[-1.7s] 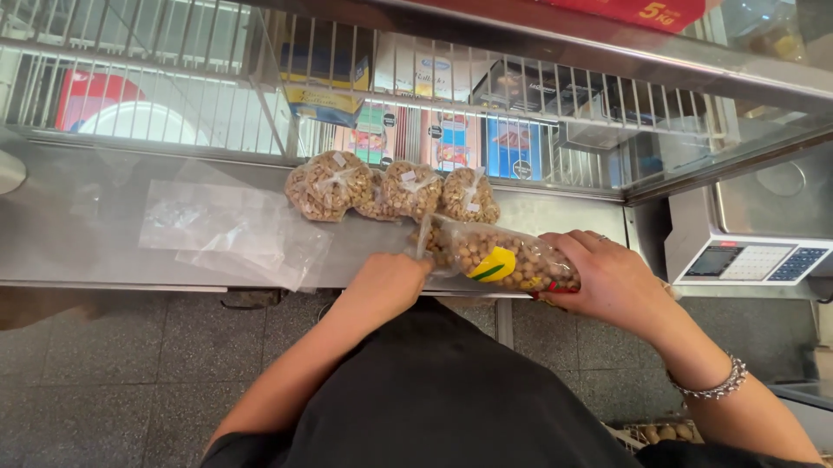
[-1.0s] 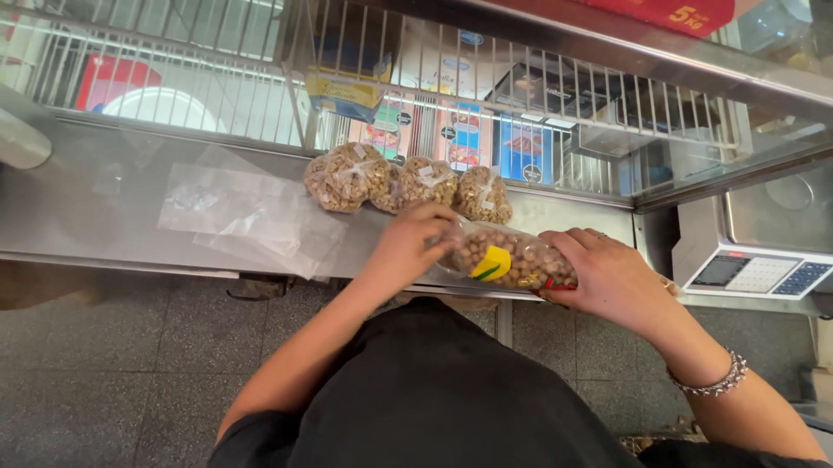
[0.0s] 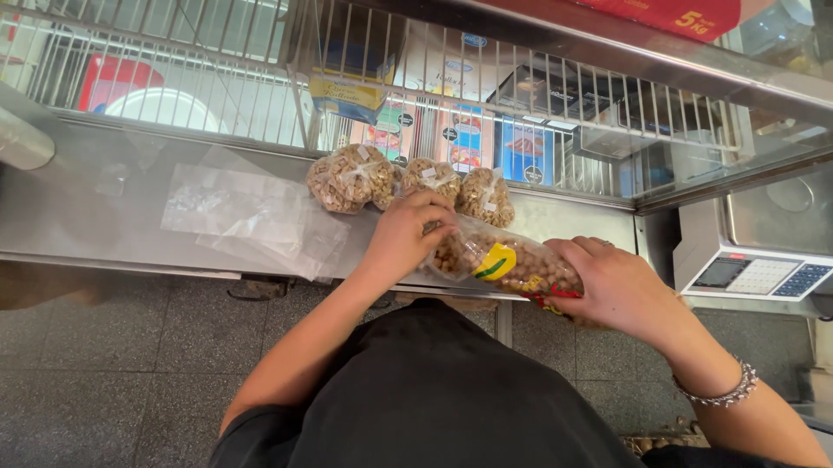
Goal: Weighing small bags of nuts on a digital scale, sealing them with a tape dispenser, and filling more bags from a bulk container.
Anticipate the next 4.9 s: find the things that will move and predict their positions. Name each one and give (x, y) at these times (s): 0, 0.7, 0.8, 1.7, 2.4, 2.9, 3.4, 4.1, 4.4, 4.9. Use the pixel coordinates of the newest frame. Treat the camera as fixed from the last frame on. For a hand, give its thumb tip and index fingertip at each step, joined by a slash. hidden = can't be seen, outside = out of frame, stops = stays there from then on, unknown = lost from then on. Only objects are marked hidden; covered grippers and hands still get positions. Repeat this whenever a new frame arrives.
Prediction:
large nut bag with yellow and red label: (508, 263) (510, 263) (513, 263) (576, 264) (570, 211) (573, 196) stops
small clear plastic bag for nuts: (445, 263) (448, 261) (450, 260) (456, 254) (456, 254) (456, 254) (468, 244) (460, 250) (442, 258) (435, 262)
left hand: (453, 226)/(452, 230) (463, 238)/(456, 235) (464, 233)/(459, 231) (645, 228)/(622, 218) (660, 158)/(645, 153) (523, 199)/(493, 198) (440, 227)/(427, 231) (421, 268)/(424, 271) (400, 266)/(409, 245) (413, 257)/(421, 267)
right hand: (553, 304)/(553, 251) (545, 305)/(545, 248) (543, 304)/(547, 248) (547, 289)/(572, 252) (546, 218)/(578, 184) (555, 255)/(574, 241) (513, 254)/(504, 249) (495, 251)/(502, 246) (473, 287)/(483, 279) (443, 297)/(447, 297)

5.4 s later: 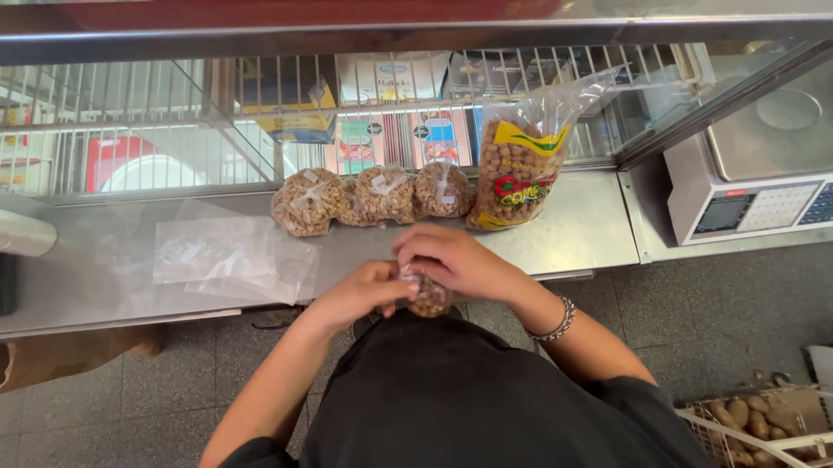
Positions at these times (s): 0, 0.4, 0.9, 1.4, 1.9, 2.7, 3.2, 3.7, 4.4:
small clear plastic bag for nuts: (427, 294) (410, 252) (411, 251) (402, 253) (407, 237) (411, 258) (425, 276) (410, 240) (414, 252)
left hand: (413, 288)/(414, 287) (401, 256)/(400, 246) (407, 251)/(404, 247) (397, 241)/(400, 245) (408, 266)/(406, 258) (395, 250)/(388, 254) (415, 258)/(406, 256) (411, 259)/(410, 254) (406, 250)/(409, 245)
right hand: (404, 267)/(402, 264) (408, 240)/(406, 239) (406, 263)/(401, 214) (406, 253)/(400, 240) (401, 259)/(402, 248) (434, 250)/(433, 253) (423, 246)/(420, 246) (418, 247)/(414, 246) (413, 244)/(408, 245)

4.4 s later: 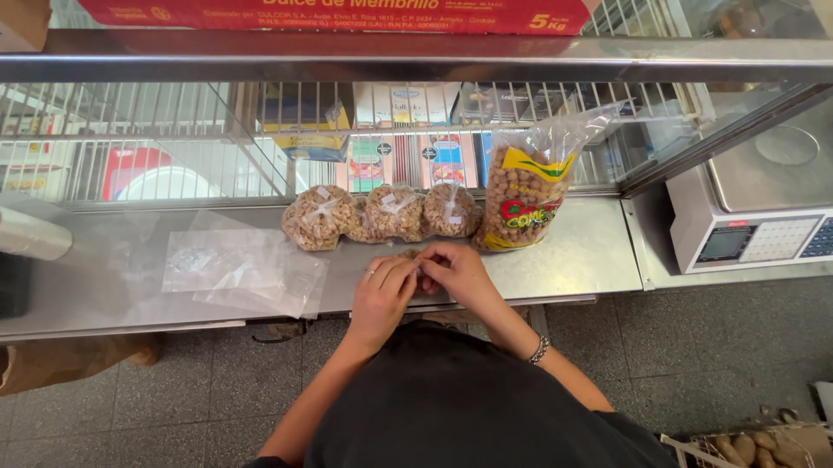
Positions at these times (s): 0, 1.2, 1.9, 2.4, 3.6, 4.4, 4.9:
small clear plastic bag for nuts: (422, 270) (423, 279) (593, 239) (572, 220) stops
small clear plastic bag for nuts: (224, 260) (224, 260) (224, 260) (211, 257) (430, 280) (447, 329) (432, 274)
left hand: (414, 269)/(417, 264) (414, 267)/(411, 267) (360, 288)/(362, 285) (253, 268)/(254, 268) (413, 315)/(415, 292) (432, 312)/(413, 341) (404, 311)/(400, 308)
right hand: (421, 263)/(416, 263) (431, 280)/(441, 290) (567, 248)/(594, 223) (560, 238)/(584, 216) (456, 268)/(451, 254) (493, 291)/(473, 309) (448, 297)/(457, 289)

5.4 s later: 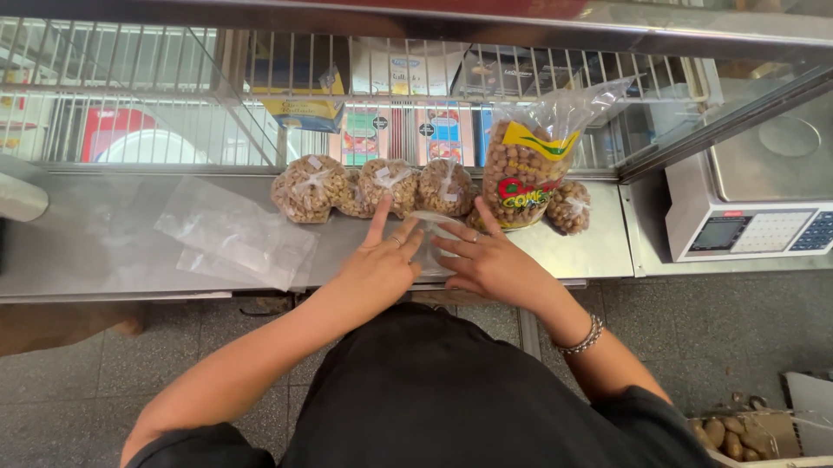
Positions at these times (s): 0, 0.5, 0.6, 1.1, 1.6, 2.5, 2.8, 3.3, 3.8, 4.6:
large nut bag with yellow and red label: (527, 169) (523, 177) (524, 179) (538, 214) (514, 273) (498, 266) (491, 265) (494, 261) (490, 263) (473, 254)
small clear plastic bag for nuts: (432, 243) (431, 245) (430, 245) (407, 234) (418, 248) (411, 241) (409, 244) (413, 240) (410, 243) (394, 254)
left hand: (406, 273)/(412, 266) (395, 259)/(400, 261) (394, 260)/(400, 262) (377, 256)/(387, 257) (398, 264)/(401, 265) (406, 267)/(410, 263) (403, 269)/(406, 265) (404, 277)/(397, 277) (395, 274)/(395, 277) (426, 210)/(432, 196)
right hand: (444, 286)/(444, 263) (517, 196)/(549, 151) (504, 192)/(536, 150) (537, 219)/(557, 188) (516, 280)/(541, 249) (505, 269)/(528, 248) (501, 269)/(524, 247) (505, 267)/(526, 232) (502, 267)/(522, 235) (505, 263)/(521, 241)

